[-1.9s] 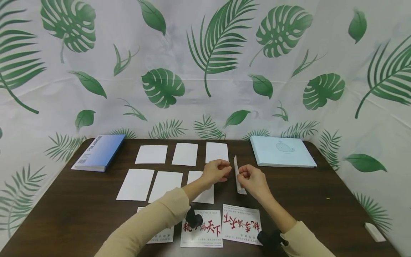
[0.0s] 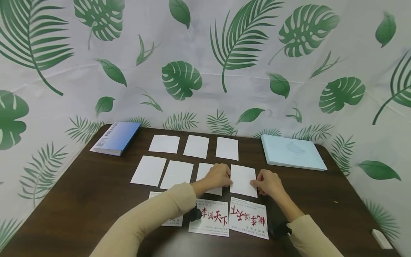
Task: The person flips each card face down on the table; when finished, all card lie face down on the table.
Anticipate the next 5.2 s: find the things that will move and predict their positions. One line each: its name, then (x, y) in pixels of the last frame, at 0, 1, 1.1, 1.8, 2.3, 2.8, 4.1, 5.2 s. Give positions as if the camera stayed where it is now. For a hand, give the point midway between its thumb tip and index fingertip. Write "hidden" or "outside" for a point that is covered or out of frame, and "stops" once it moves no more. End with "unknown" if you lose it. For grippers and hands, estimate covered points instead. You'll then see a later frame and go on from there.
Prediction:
white card with red calligraphy front: (166, 210) (164, 208) (163, 208) (161, 209) (152, 211) (159, 209) (147, 209) (148, 210)
left hand: (231, 180) (152, 198) (152, 198) (149, 196) (146, 194) (158, 190) (135, 206) (135, 206)
right hand: (256, 181) (184, 196) (184, 197) (182, 197) (155, 208) (157, 205) (167, 212) (223, 205)

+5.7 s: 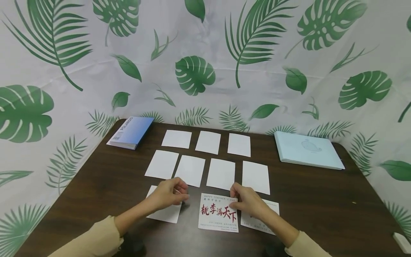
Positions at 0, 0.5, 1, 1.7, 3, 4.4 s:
white card with red calligraphy front: (218, 212) (214, 209) (212, 207) (212, 193) (207, 210) (209, 212)
left hand: (189, 193) (201, 194) (205, 190) (204, 194) (193, 208) (243, 197)
right hand: (232, 201) (228, 197) (204, 203) (224, 194) (237, 205) (270, 198)

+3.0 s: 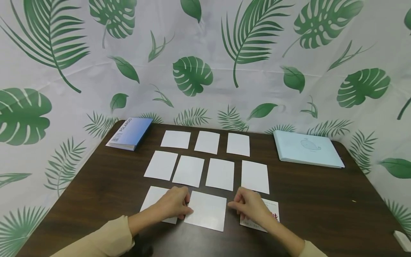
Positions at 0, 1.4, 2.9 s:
white card with red calligraphy front: (259, 214) (257, 210) (256, 191)
left hand: (192, 208) (242, 197) (239, 194)
right hand: (236, 205) (269, 197) (275, 194)

